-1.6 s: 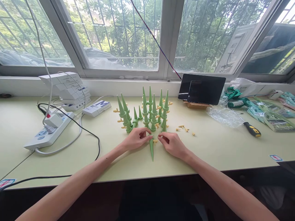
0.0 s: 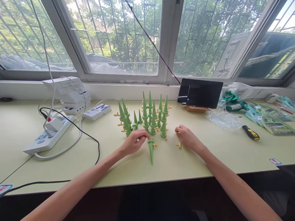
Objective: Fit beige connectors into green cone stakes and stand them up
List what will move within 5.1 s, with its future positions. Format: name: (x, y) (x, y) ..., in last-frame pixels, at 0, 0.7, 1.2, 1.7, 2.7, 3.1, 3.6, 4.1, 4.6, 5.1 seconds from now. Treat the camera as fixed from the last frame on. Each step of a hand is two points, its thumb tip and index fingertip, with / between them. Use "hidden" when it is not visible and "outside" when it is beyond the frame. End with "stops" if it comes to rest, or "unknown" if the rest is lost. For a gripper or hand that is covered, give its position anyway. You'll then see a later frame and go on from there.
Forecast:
beige connector: (155, 145) (155, 145) (155, 145) (155, 146) (155, 145) (154, 143) (153, 140) (154, 140) stops
left hand: (144, 137)/(149, 141) (150, 139)/(151, 137) (152, 140)/(150, 143) (152, 141)/(152, 143) (152, 140)/(151, 140) (152, 138)/(151, 139) (150, 135)/(149, 136) (151, 136)/(150, 136) (152, 138)/(150, 137) (152, 139)/(150, 138)
right hand: (178, 132)/(177, 136) (172, 132)/(169, 135) (155, 140)/(155, 141) (156, 139)/(156, 141) (158, 138)/(158, 140) (159, 138)/(159, 140) (160, 140)/(160, 143) (157, 140)/(157, 142) stops

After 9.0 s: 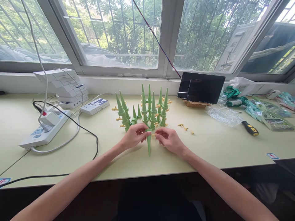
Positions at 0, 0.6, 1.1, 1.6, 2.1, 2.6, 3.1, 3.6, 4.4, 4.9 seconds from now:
left hand: (151, 133)/(148, 133) (151, 134)/(149, 134) (151, 134)/(149, 134) (151, 134)/(149, 134) (151, 134)/(149, 134) (152, 134)/(150, 134) (153, 135)/(150, 135) (152, 135)/(150, 135) (154, 141)/(152, 135) (154, 139)/(151, 134)
right hand: (155, 135)/(155, 136) (156, 133)/(158, 140) (156, 135)/(158, 142) (155, 137)/(155, 137) (155, 136)/(154, 136) (156, 134)/(156, 141) (156, 134)/(154, 136) stops

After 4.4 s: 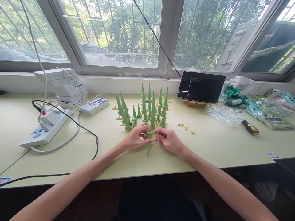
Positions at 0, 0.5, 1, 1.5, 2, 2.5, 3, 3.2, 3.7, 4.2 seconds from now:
right hand: (157, 136)/(154, 136) (156, 137)/(153, 135) (157, 136)/(154, 138) (156, 137)/(153, 136) (157, 136)/(155, 137) (155, 137)/(156, 139) (156, 136)/(157, 141) (156, 136)/(158, 141) (156, 135)/(161, 143) (156, 135)/(161, 142)

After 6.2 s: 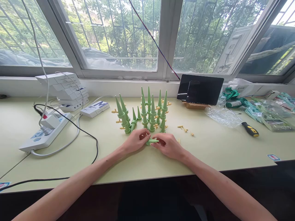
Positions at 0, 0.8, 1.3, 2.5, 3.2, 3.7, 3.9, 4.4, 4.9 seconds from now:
green cone stake: (153, 141) (169, 115) (165, 117) stops
green cone stake: (134, 125) (134, 125) (134, 125) (134, 125) (134, 123) (134, 124) (134, 123) (135, 124) (138, 133)
left hand: (151, 136)/(150, 139) (150, 137)/(150, 141) (150, 138)/(150, 141) (151, 139)/(146, 145) (138, 130)/(140, 124) (140, 130)/(140, 123) (140, 129)/(140, 123) (141, 129)/(139, 124) (139, 130)/(138, 129)
right hand: (152, 144)/(151, 141) (170, 112)/(170, 115) (165, 114)/(169, 119) (169, 133)/(176, 140) (164, 140)/(173, 146) stops

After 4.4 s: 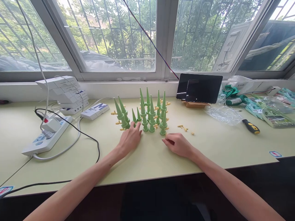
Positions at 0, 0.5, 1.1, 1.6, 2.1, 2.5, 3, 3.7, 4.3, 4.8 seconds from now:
green cone stake: (135, 125) (138, 134) (144, 147) (146, 148) (148, 147) (149, 146) (149, 147) (150, 148) (149, 147) (148, 142)
beige connector: (178, 142) (178, 142) (178, 142) (178, 142) (178, 142) (176, 141) (172, 141) (161, 142) (154, 141) (153, 144)
left hand: (141, 130)/(140, 125) (139, 131)/(138, 129) (149, 135)/(144, 140) (150, 136)/(145, 140) (151, 135)/(147, 138) (151, 135)/(149, 138) (152, 137)/(149, 141) (152, 138)/(151, 141) (151, 137)/(148, 140) (150, 134)/(147, 136)
right hand: (164, 140)/(173, 146) (165, 139)/(173, 145) (170, 130)/(176, 138) (176, 126)/(180, 132) (175, 138)/(178, 138) (176, 139)/(178, 139) (172, 144)/(171, 141) (161, 143)/(166, 146) (154, 142)/(155, 145) (154, 146)/(150, 148)

